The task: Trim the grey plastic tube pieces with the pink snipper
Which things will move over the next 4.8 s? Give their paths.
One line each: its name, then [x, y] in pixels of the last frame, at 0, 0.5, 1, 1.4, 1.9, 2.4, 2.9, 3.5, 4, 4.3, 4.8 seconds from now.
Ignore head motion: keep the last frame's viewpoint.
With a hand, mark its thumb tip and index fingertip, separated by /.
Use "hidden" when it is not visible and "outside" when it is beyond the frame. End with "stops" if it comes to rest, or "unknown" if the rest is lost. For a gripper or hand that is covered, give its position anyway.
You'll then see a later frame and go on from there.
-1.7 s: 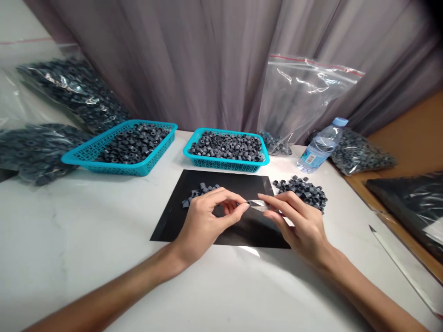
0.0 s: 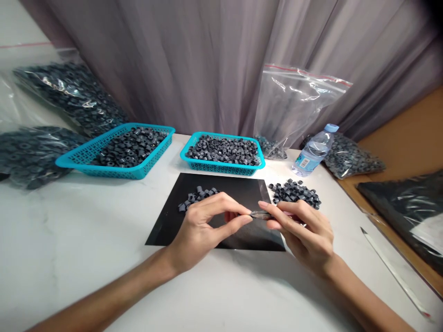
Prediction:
pink snipper: [262, 215] [265, 218] [267, 213] [265, 218] [303, 192] [301, 188] [271, 222] [277, 200] [273, 203] [290, 179] [313, 63]
grey plastic tube piece: [251, 215] [252, 219] [255, 219] [249, 213] [235, 200] [243, 207] [249, 214] [254, 201] [250, 204] [266, 174] hidden
left hand: [248, 220]/[250, 219] [248, 222]/[252, 220] [248, 221]/[252, 220] [247, 216]/[249, 218] [240, 207]/[239, 202] [245, 209]/[248, 207] [251, 213]/[252, 213] [216, 189]/[220, 186] [214, 194]/[216, 198] [211, 190]/[214, 195] [215, 193]/[217, 200]
right hand: [272, 220]/[265, 202] [276, 223]/[266, 204] [278, 219]/[270, 204] [259, 220]/[251, 219] [292, 194]/[299, 202] [285, 192]/[305, 203] [255, 221]/[248, 213] [258, 203]/[258, 205] [254, 206]/[255, 209] [271, 176]/[270, 178] [300, 79]/[309, 77]

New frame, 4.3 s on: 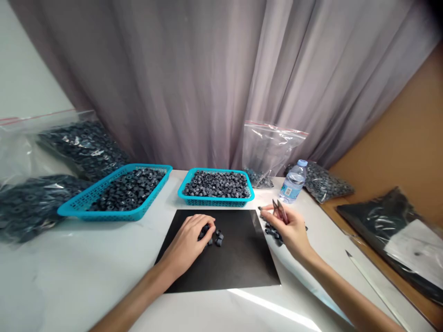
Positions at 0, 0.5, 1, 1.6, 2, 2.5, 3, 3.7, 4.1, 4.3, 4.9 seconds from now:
pink snipper: [281, 211] [284, 119] [268, 161] [244, 222] [239, 227] [241, 227] [243, 227] [248, 224] [248, 226] [249, 229] [252, 226]
handful of grey plastic tube pieces: hidden hidden hidden [239, 235] [244, 241] [246, 243] [225, 225] [233, 230] [233, 233] [237, 234] [233, 232]
left hand: [213, 227]/[216, 231] [217, 229]/[219, 236] [225, 231]/[228, 226] [241, 241]/[242, 234] [246, 246]/[248, 237] [245, 240]/[250, 243] [225, 222]/[229, 219] [228, 224]/[234, 224] [231, 226]/[239, 229] [235, 233]/[240, 230] [237, 235]/[238, 226]
right hand: [265, 211]/[265, 211] [277, 129]/[283, 127] [260, 160]/[260, 175] [235, 227]/[229, 229] [237, 234]/[226, 224] [236, 241]/[228, 241] [236, 228]/[237, 232] [243, 229]/[238, 229] [241, 231]/[239, 235] [239, 234]/[237, 232] [241, 234]/[243, 237]

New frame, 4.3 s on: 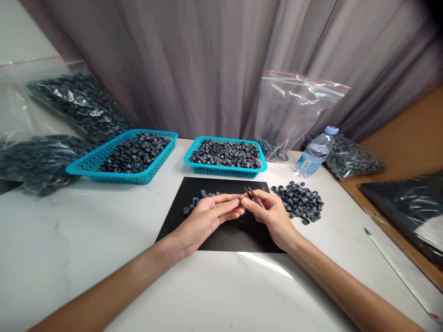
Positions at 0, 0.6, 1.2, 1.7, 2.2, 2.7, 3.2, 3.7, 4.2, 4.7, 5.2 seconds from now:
left hand: [238, 200]/[245, 198] [241, 202]/[242, 193] [238, 200]/[241, 196] [239, 201]/[237, 196] [237, 196]/[240, 201] [238, 199]/[242, 198] [240, 203]/[242, 197] [242, 204]/[243, 200] [242, 200]/[246, 200] [246, 209]/[245, 202] [243, 209]/[239, 200]

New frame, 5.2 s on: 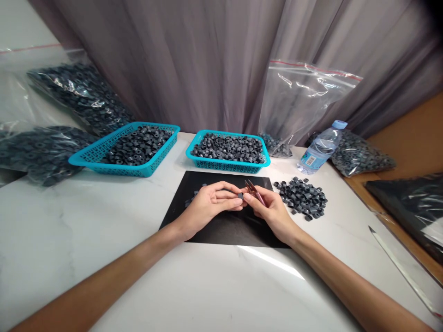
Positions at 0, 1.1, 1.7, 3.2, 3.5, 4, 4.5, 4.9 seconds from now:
pink snipper: [255, 192] [257, 197] [257, 194] [253, 194] [245, 207] [248, 206] [250, 193] [248, 194]
handful of grey plastic tube pieces: [240, 196] [237, 203] [240, 201] [213, 176] [221, 189] [221, 192] [224, 195] [228, 197]
left hand: [244, 203]/[240, 194] [240, 195]/[246, 201] [243, 200]/[247, 200] [218, 174]/[220, 172] [224, 184]/[229, 184] [220, 183]/[229, 184] [241, 204]/[237, 197] [241, 198]/[238, 201]
right hand: [246, 196]/[239, 194] [242, 200]/[237, 196] [244, 198]/[238, 194] [237, 205]/[237, 197] [233, 213]/[229, 204] [237, 206]/[235, 205] [245, 195]/[244, 195] [243, 197]/[241, 200]

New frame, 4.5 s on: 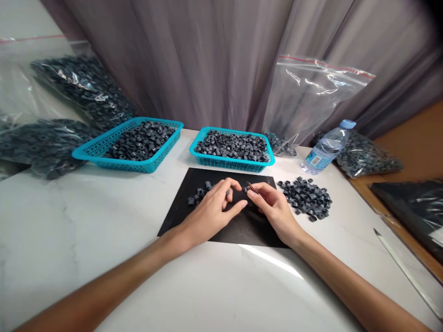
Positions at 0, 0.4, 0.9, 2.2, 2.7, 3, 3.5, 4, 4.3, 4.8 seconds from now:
pink snipper: [254, 191] [253, 192] [259, 194] [264, 190] [260, 191] [259, 191] [259, 191] [256, 196] [256, 195] [251, 207]
handful of grey plastic tube pieces: [228, 193] [232, 195] [236, 199] [227, 196] [228, 196] [230, 196] [235, 202] [237, 204] [236, 204] [233, 209]
left hand: [245, 201]/[241, 194] [246, 195]/[242, 199] [244, 191]/[244, 201] [246, 196]/[241, 201] [245, 194]/[241, 201] [245, 195]/[243, 202] [243, 196]/[240, 201] [244, 195]/[243, 203] [245, 191]/[241, 202] [240, 192]/[239, 201]
right hand: [249, 193]/[248, 193] [247, 195]/[245, 199] [249, 196]/[248, 195] [254, 190]/[257, 195] [253, 193]/[251, 194] [252, 195]/[245, 193] [251, 195]/[246, 192] [248, 199]/[247, 199] [249, 198]/[245, 195] [238, 211]/[237, 206]

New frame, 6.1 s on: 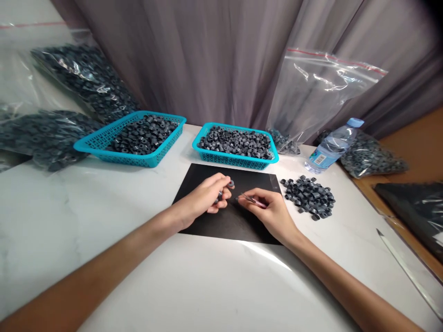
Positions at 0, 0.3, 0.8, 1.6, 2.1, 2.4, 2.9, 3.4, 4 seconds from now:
pink snipper: [254, 201] [253, 208] [260, 198] [267, 190] [266, 191] [265, 190] [263, 190] [248, 205] [240, 222]
handful of grey plastic tube pieces: [224, 191] [230, 208] [232, 209] [233, 203] [233, 203] [232, 204] [242, 198] [233, 208] [231, 207]
left hand: [231, 178]/[230, 187] [239, 189]/[237, 202] [243, 194]/[243, 206] [245, 188]/[249, 205] [245, 186]/[248, 202] [242, 191]/[245, 202] [247, 190]/[246, 203] [240, 188]/[241, 199] [236, 193]/[242, 200]
right hand: [240, 201]/[241, 202] [240, 206]/[238, 206] [246, 200]/[243, 195] [253, 193]/[248, 191] [252, 194]/[247, 192] [251, 194]/[247, 193] [251, 192]/[246, 192] [232, 221]/[235, 201] [246, 216]/[227, 203]

